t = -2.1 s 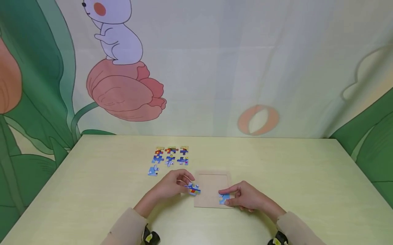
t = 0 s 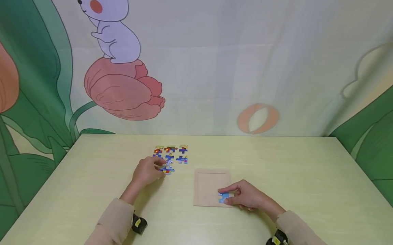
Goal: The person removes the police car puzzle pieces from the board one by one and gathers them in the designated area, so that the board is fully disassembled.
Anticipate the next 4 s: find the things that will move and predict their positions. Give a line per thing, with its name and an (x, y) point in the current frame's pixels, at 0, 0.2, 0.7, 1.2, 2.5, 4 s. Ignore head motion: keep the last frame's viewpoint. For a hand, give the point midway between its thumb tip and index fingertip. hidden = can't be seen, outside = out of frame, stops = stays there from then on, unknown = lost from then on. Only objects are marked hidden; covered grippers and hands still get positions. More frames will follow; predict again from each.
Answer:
light blue corner puzzle piece: (224, 197) (224, 197) (223, 195) (223, 195) (187, 178) hidden
left hand: (168, 165) (179, 169) (217, 187) (221, 189) (190, 170) unknown
right hand: (219, 191) (219, 191) (220, 188) (224, 184) (223, 185) unknown

